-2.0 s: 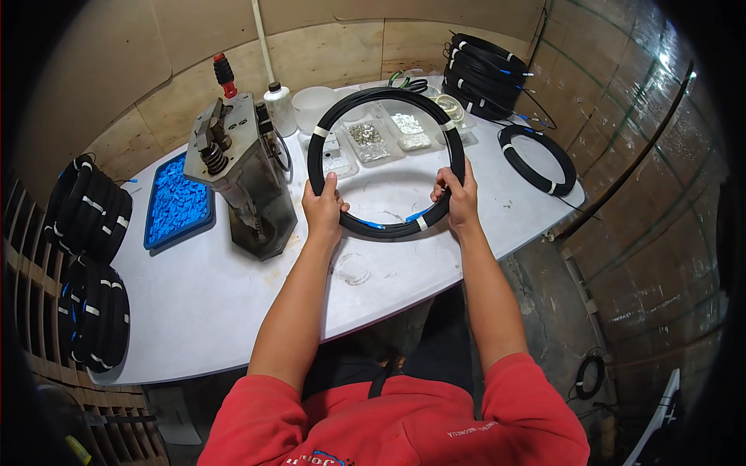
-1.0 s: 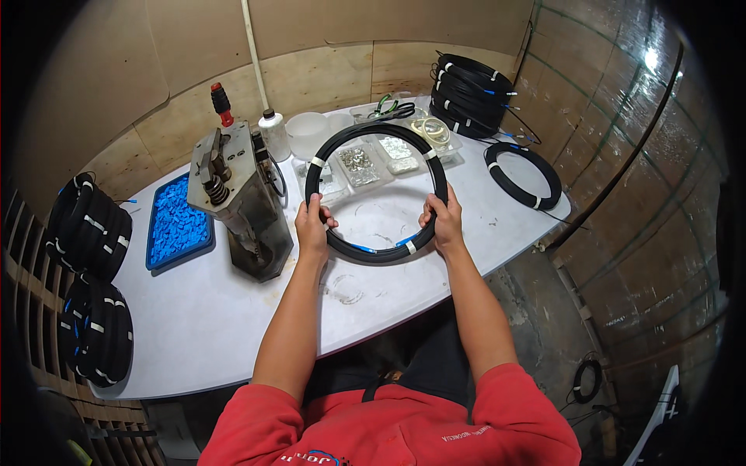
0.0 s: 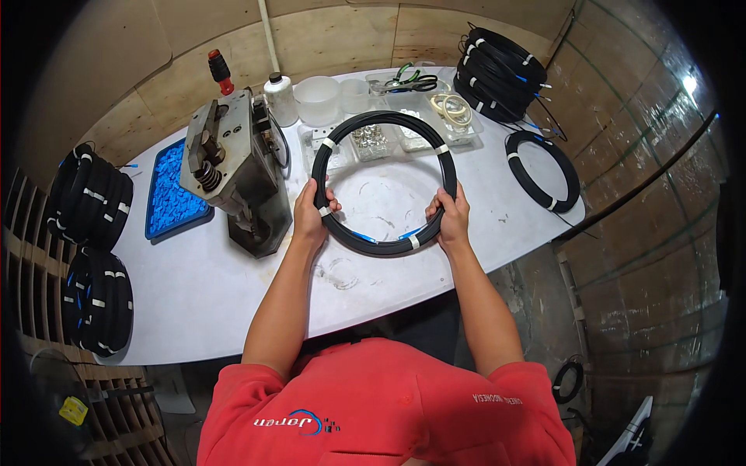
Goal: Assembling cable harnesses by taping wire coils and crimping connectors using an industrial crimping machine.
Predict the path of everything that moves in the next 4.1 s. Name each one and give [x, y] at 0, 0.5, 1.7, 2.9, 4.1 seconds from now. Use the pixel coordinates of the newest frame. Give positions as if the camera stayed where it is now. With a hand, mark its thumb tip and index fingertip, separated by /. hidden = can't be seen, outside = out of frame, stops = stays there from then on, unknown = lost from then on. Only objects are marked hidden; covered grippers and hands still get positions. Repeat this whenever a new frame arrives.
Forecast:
left hand: [309, 179]/[326, 177] [310, 179]/[327, 178] [313, 180]/[330, 179] [319, 172]/[323, 182] [312, 176]/[316, 195]
right hand: [438, 190]/[439, 178] [437, 190]/[439, 177] [445, 194]/[449, 175] [449, 180]/[448, 161] [462, 174]/[448, 176]

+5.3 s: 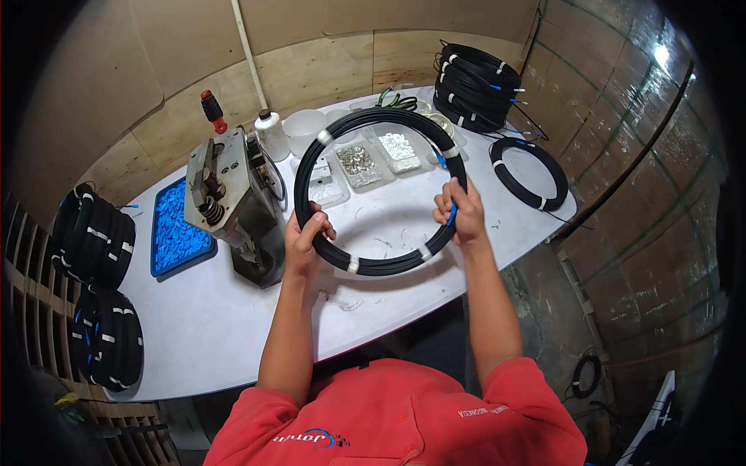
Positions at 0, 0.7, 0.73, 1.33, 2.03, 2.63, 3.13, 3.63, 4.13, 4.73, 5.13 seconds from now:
black cable coil with four white tape bands: [380, 191] [373, 191] [372, 191] [370, 196] [376, 191] [392, 175] [385, 185] [379, 196] [384, 199] [389, 207] [394, 216]
left hand: [319, 214]/[317, 208] [311, 199]/[311, 218] [308, 199]/[308, 217] [304, 203]/[308, 216] [283, 204]/[299, 183] [344, 226]/[331, 195] [326, 209]/[326, 209] [317, 209]/[318, 205] [321, 207]/[323, 204] [324, 209]/[323, 210] [334, 216]/[324, 213]
right hand: [451, 177]/[447, 184] [455, 169]/[435, 175] [453, 176]/[433, 180] [451, 191]/[436, 183] [452, 203]/[449, 170] [472, 175]/[461, 182] [461, 179]/[449, 183] [453, 188]/[445, 186] [458, 191]/[461, 178] [463, 178]/[460, 160] [451, 157]/[434, 143]

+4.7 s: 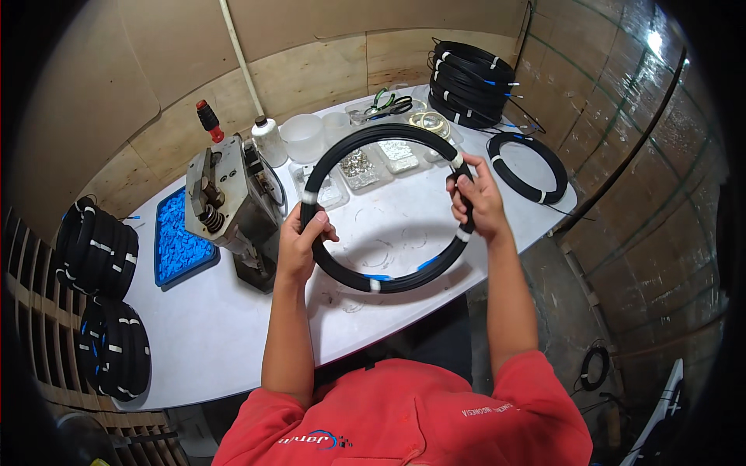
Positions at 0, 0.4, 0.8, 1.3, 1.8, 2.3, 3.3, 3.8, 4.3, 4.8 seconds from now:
black cable coil with four white tape bands: [387, 207] [393, 216] [366, 197] [370, 200] [375, 202] [392, 219] [379, 213] [379, 209] [379, 204] [356, 214]
left hand: [323, 212]/[322, 213] [333, 219]/[323, 217] [300, 212]/[298, 215] [309, 210]/[306, 217] [316, 216]/[312, 218] [335, 218]/[328, 217] [309, 208]/[318, 209] [311, 211]/[316, 211] [306, 209]/[312, 215] [278, 226]/[284, 235]
right hand: [459, 176]/[456, 158] [446, 155]/[429, 142] [441, 184]/[431, 182] [448, 184]/[435, 194] [442, 187]/[435, 187] [422, 183]/[406, 148] [457, 193]/[445, 188] [461, 198]/[449, 186] [460, 194]/[452, 175] [449, 187]/[435, 173]

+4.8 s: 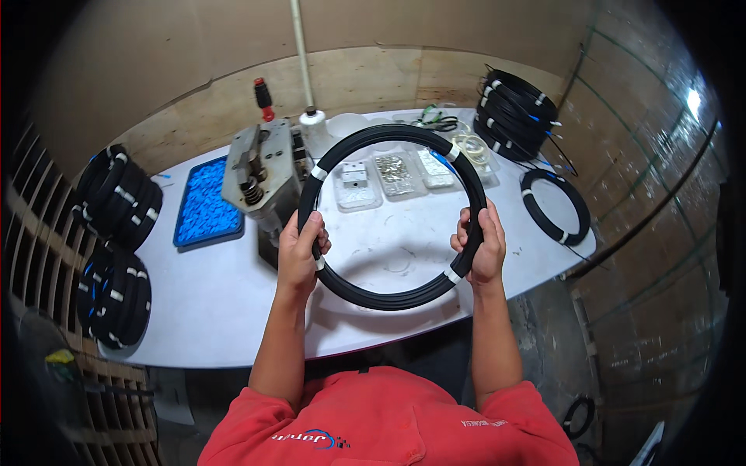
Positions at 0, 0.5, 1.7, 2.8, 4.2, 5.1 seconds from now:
black cable coil with four white tape bands: [392, 217] [205, 303] [92, 287] stops
left hand: [315, 212]/[319, 222] [163, 320]/[152, 300] [86, 312]/[84, 312] stops
right hand: [482, 210]/[471, 194] [332, 200]/[313, 174] [107, 233]/[112, 228] [118, 235]/[116, 222] stops

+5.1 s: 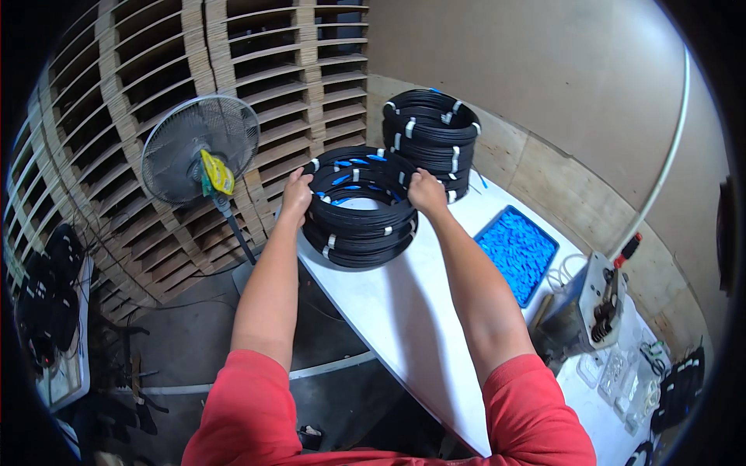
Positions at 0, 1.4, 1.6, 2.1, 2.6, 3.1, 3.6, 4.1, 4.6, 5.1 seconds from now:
black cable coil with four white tape bands: [360, 182] [384, 199] stops
black cable coil with two white tape bands and loose ends: [641, 457] [641, 457] [641, 457] hidden hidden outside hidden hidden hidden hidden
left hand: [309, 176]/[303, 168] [636, 442]/[640, 436] [634, 457]/[635, 454] outside outside stops

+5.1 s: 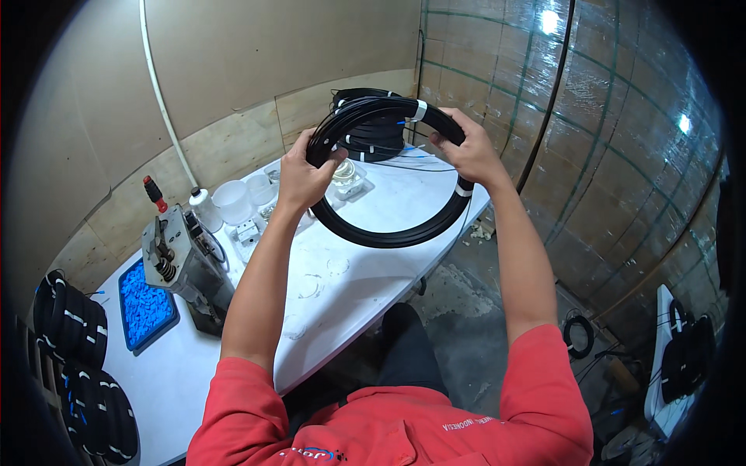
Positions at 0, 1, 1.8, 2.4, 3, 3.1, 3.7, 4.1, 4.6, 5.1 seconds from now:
black cable coil with two white tape bands and loose ends: [390, 171] [385, 191] [385, 203] [371, 231] [392, 248] stops
left hand: [341, 153]/[328, 131] [352, 142]/[335, 142] [361, 157]/[337, 152] [343, 185]/[330, 192] [363, 226]/[350, 221] [361, 222]/[349, 219] [360, 220]/[347, 218] stops
right hand: [432, 137]/[433, 115] [410, 150]/[397, 127] [397, 163]/[385, 140] [410, 189]/[411, 170] [415, 216]/[419, 209] stops

